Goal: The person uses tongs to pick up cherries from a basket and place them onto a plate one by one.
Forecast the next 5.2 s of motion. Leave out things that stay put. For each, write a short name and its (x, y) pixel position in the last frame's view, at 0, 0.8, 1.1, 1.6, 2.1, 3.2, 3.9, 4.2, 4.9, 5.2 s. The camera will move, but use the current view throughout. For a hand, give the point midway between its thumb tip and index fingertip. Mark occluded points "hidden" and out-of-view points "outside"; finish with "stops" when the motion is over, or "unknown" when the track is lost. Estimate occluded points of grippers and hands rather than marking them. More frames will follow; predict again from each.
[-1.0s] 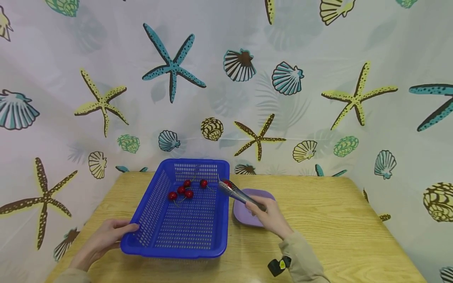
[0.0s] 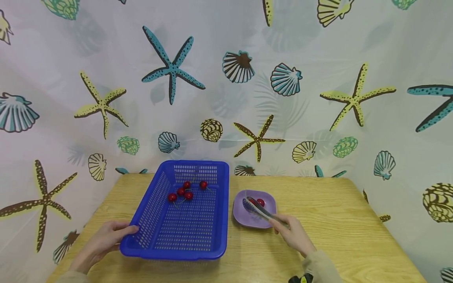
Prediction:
metal tongs: (263, 212) (262, 217) (262, 215) (262, 212) (263, 208) (253, 187) (241, 176) (233, 174) (222, 172) (215, 175)
red cherry: (253, 202) (254, 215) (254, 219) stops
right hand: (267, 215) (265, 219) (266, 218) (269, 214) (268, 212) (259, 189) (247, 181) (241, 178) (232, 176) (227, 174)

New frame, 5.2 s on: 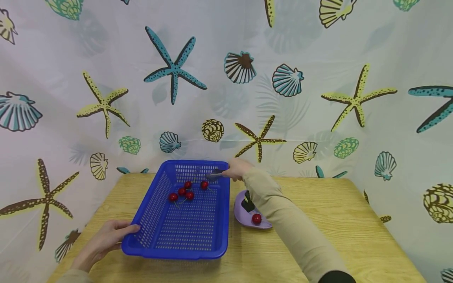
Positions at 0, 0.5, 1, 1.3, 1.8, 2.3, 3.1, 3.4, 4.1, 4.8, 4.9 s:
metal tongs: (216, 175) (211, 179) (208, 180) (207, 181) (208, 182) (207, 183) (207, 180) (207, 178) (216, 177) (245, 182) (252, 186)
red cherry: (205, 185) (205, 185) (205, 185) (205, 185) (204, 184) (204, 184) (203, 181) (202, 179) (205, 174) (232, 175) (239, 177)
right hand: (228, 174) (219, 172) (214, 172) (214, 172) (214, 173) (212, 175) (215, 176) (215, 175) (226, 181) (252, 189) (259, 193)

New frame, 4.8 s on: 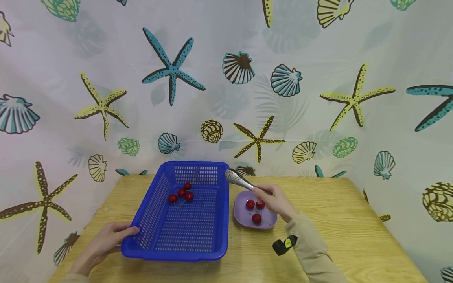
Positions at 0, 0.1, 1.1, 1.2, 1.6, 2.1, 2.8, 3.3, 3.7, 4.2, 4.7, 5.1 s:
metal tongs: (244, 182) (251, 186) (280, 207) (280, 208) (280, 213) (280, 213) (280, 213) (280, 213) (280, 211) (280, 207) (273, 197) (265, 187)
red cherry: (231, 175) (239, 178) (267, 196) (266, 198) (267, 202) (266, 205) (266, 213) stops
right hand: (252, 189) (258, 193) (283, 213) (283, 214) (284, 215) (284, 216) (283, 216) (283, 217) (283, 216) (282, 209) (278, 199) (272, 189)

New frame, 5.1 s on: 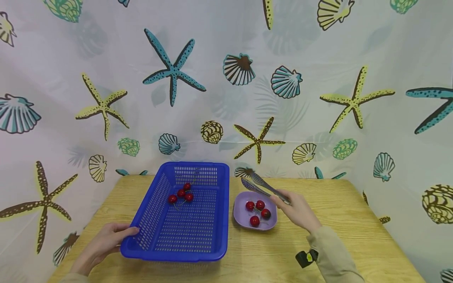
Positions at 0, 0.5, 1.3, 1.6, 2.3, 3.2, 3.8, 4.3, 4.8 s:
metal tongs: (265, 188) (257, 179) (243, 174) (231, 174) (209, 184) (196, 190) (191, 192) stops
right hand: (271, 190) (264, 181) (249, 178) (243, 180) (222, 182) (207, 181) (202, 183) (199, 187) (202, 185)

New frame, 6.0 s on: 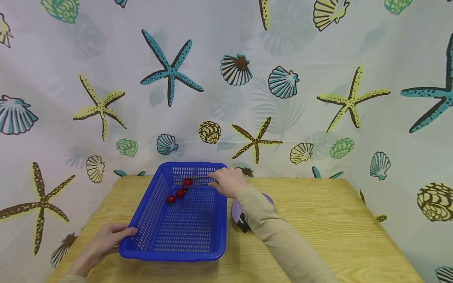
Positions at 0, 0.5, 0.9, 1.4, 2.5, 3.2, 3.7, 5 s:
metal tongs: (201, 181) (213, 181) (232, 183) (256, 195) (261, 212) (260, 214) (259, 212) (260, 204)
red cherry: (188, 182) (197, 177) (216, 176) (243, 183) (247, 202) (244, 210) stops
right hand: (210, 179) (223, 182) (240, 187) (261, 197) (267, 214) (267, 216) (266, 215) (266, 206)

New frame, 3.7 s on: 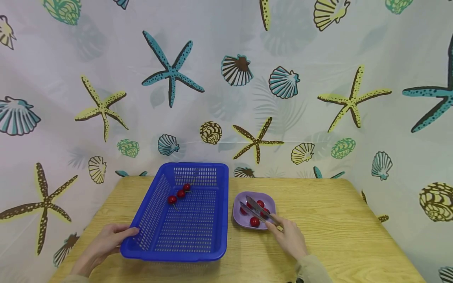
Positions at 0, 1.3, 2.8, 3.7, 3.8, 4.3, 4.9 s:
metal tongs: (260, 212) (261, 204) (248, 196) (213, 191) (208, 191) (189, 193) (181, 195)
right hand: (267, 215) (267, 206) (251, 201) (225, 196) (221, 196) (206, 190) (194, 186)

